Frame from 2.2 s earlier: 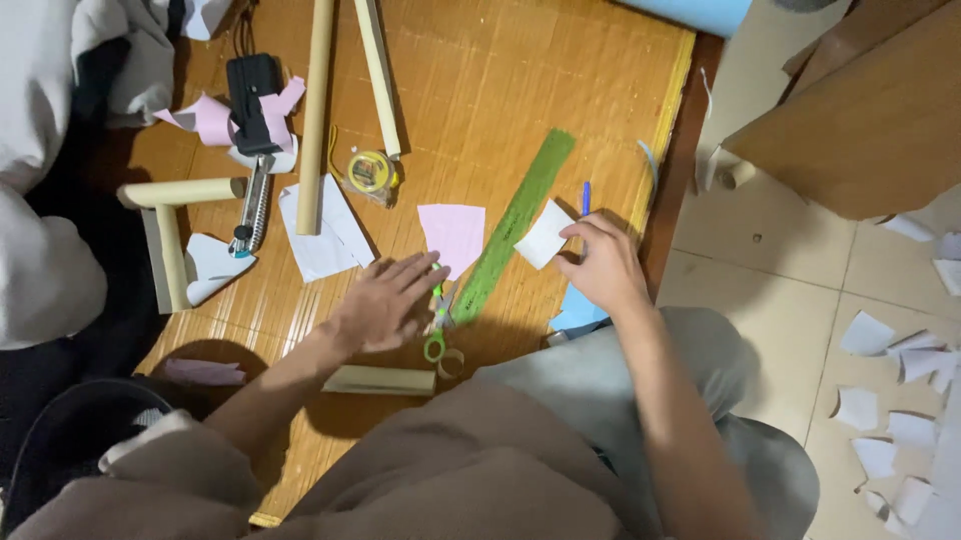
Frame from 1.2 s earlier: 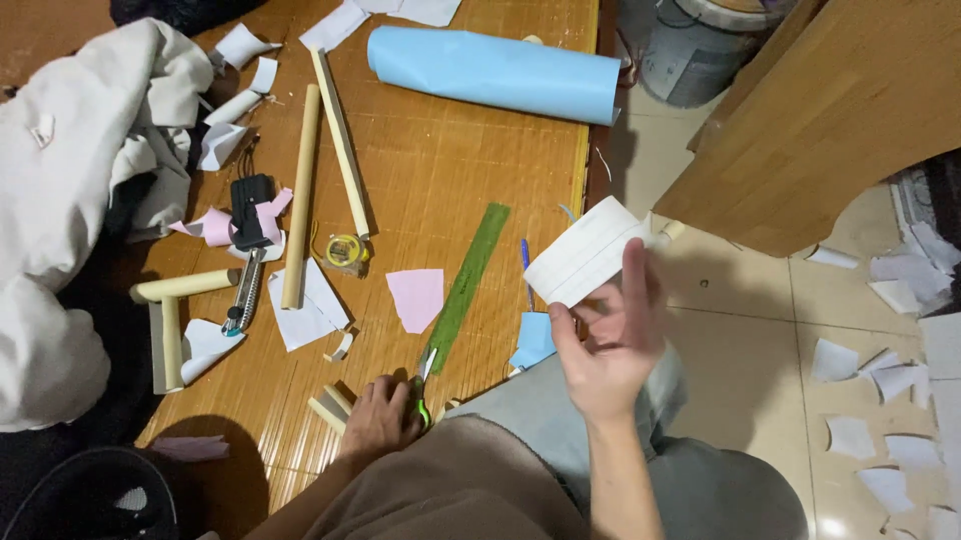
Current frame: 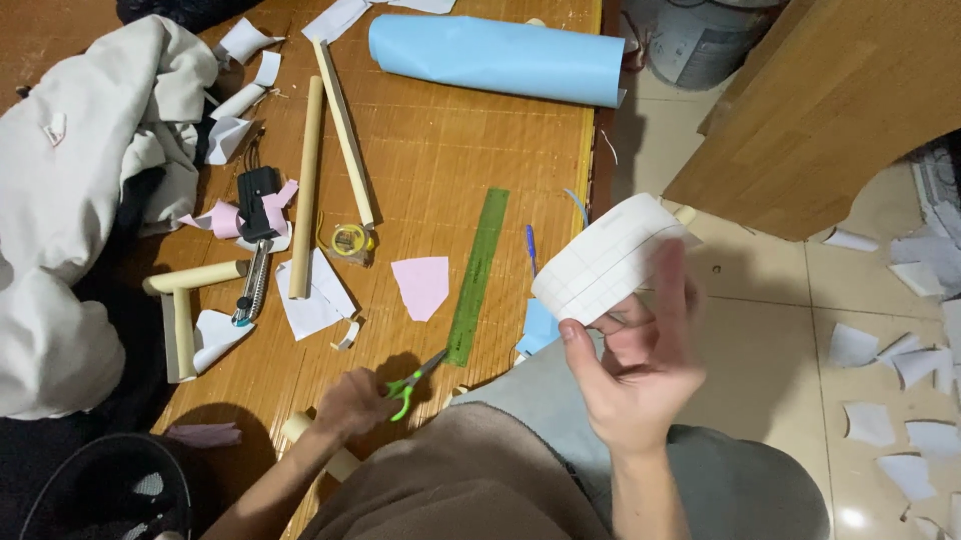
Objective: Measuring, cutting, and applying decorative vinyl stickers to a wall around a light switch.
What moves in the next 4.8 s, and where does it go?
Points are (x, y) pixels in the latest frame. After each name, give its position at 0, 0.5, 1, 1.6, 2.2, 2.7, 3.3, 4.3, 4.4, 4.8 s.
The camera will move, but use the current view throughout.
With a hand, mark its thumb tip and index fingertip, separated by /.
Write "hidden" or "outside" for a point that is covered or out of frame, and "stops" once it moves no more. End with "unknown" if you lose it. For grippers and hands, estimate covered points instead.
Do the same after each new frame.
green-handled scissors: (413, 380) (486, 353) (497, 353) (498, 358) (496, 361) (495, 363) (494, 362) stops
cream vinyl strip with white grid backing: (608, 258) (592, 257) (576, 267) (578, 273) (575, 276) (575, 277) (572, 279) (572, 277) (571, 277) (556, 283)
left hand: (397, 395)/(387, 412) (473, 392)/(457, 393) (471, 393)/(465, 388) (475, 399)/(459, 399) (472, 403)/(468, 389) (468, 405)/(461, 401) (467, 403)/(457, 401) (462, 396)/(451, 403) stops
right hand: (568, 324)/(673, 253) (562, 307)/(653, 249) (548, 321)/(633, 250) (550, 329)/(635, 260) (548, 334)/(632, 262) (545, 334)/(633, 263) (546, 338)/(634, 265) (542, 335)/(623, 262) (539, 332)/(628, 261) (526, 344)/(607, 270)

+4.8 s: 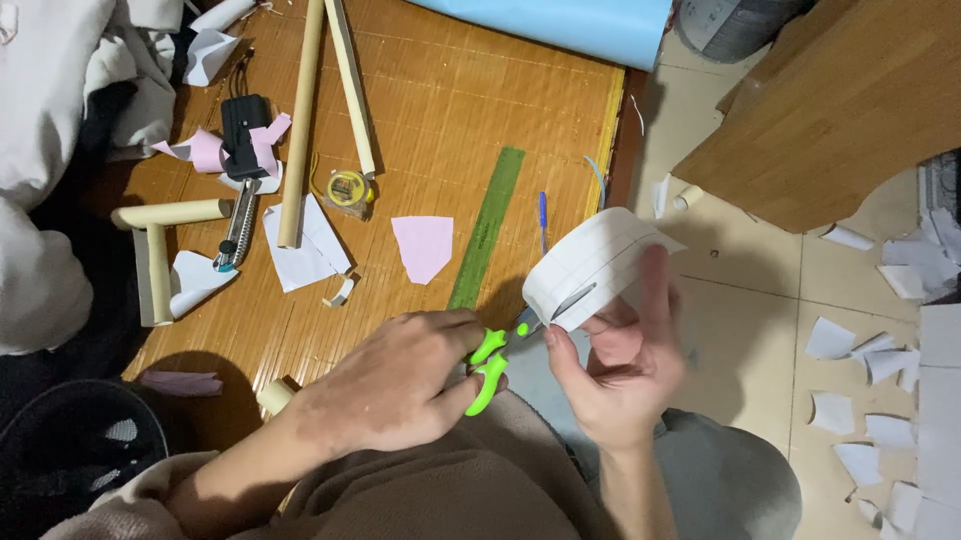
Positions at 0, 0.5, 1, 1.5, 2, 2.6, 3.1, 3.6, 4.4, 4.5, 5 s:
cream vinyl strip with white grid backing: (596, 266) (593, 267) (585, 269) (582, 290) (582, 291) (582, 288) (570, 289) (562, 287) (552, 289) (552, 289) (540, 291)
left hand: (484, 377)/(470, 380) (486, 370)/(473, 374) (488, 370)/(471, 378) (474, 382)/(452, 385) (475, 380)/(449, 384) (475, 383)/(453, 397) (481, 380)/(461, 390) (479, 377)/(464, 378) (476, 370)/(455, 383) stops
right hand: (554, 327)/(658, 257) (549, 325)/(654, 262) (543, 330)/(643, 266) (590, 327)/(641, 269) (586, 313)/(639, 256) (577, 308)/(649, 249) (568, 308)/(640, 247) (558, 314)/(630, 250) (544, 320)/(610, 254) (543, 320)/(610, 254) (532, 322)/(594, 255)

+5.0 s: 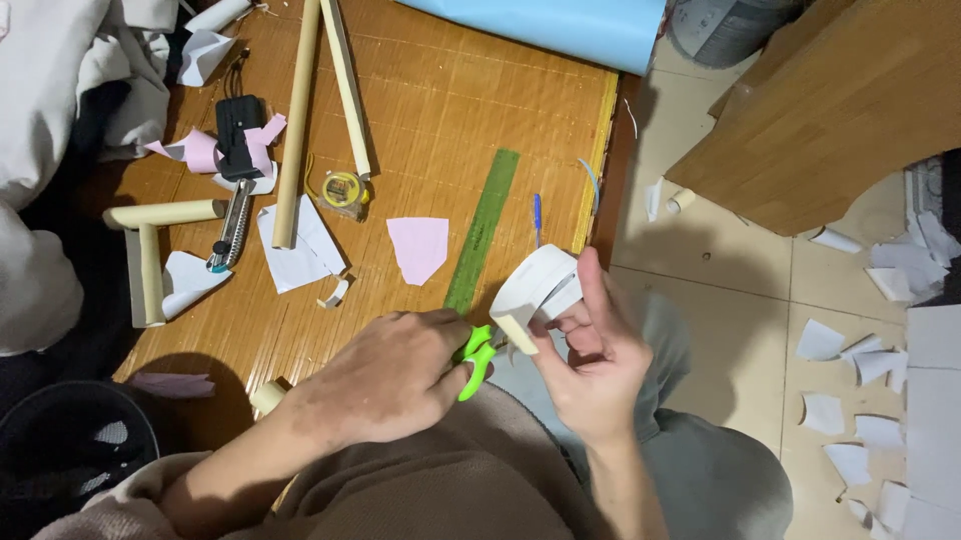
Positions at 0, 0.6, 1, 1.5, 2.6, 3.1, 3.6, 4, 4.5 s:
green-handled scissors: (495, 341) (495, 343) (492, 362) (476, 371) (482, 361) (485, 361) (485, 361) (486, 364) (440, 331)
cream vinyl strip with white grid backing: (536, 293) (534, 297) (540, 331) (529, 345) (539, 342) (535, 343) (534, 339) (529, 342) (536, 290)
left hand: (474, 369)/(451, 380) (471, 368)/(447, 382) (464, 387)/(445, 397) (449, 388)/(437, 389) (443, 382)/(422, 379) (451, 381)/(425, 379) (445, 382)/(416, 384) (447, 382)/(422, 382) (407, 342)/(395, 342)
right hand: (528, 323)/(589, 257) (529, 332)/(580, 257) (566, 343)/(570, 300) (556, 361)/(536, 332) (562, 368)/(555, 318) (560, 372)/(549, 318) (561, 371)/(550, 318) (555, 372)/(543, 320) (554, 348)/(549, 287)

